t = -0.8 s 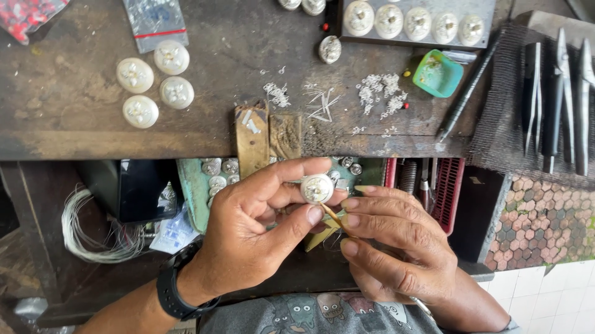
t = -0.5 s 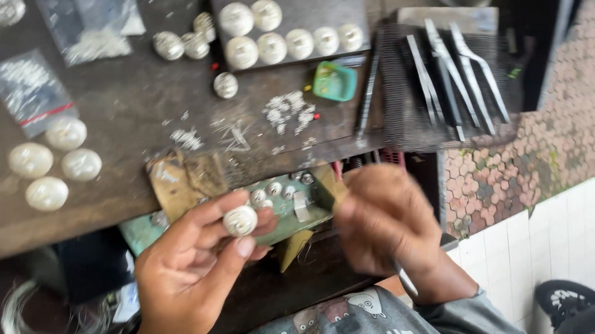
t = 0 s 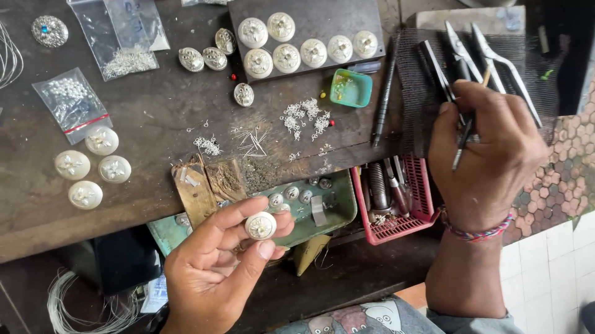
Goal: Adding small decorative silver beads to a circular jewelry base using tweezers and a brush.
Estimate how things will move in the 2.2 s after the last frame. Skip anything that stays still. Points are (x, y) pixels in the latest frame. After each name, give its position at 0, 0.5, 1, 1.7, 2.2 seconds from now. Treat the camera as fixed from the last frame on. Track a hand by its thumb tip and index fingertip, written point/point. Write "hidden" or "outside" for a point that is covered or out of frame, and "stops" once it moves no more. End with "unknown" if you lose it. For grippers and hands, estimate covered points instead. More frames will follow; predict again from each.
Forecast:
thin brush with tan tip and dark handle: (470, 119) (418, 174) (378, 163) (375, 163) (360, 257)
metal tweezers: (443, 82) (409, 182) (373, 169) (370, 169) (372, 279)
left hand: (271, 246)/(262, 205) (272, 233)/(263, 200) (273, 234)/(263, 203) (273, 234)/(262, 201) (259, 246)/(257, 206)
right hand: (458, 103)/(457, 86) (378, 166)/(399, 160) (347, 154)/(358, 146) (350, 153)/(354, 149) (333, 266)/(325, 250)

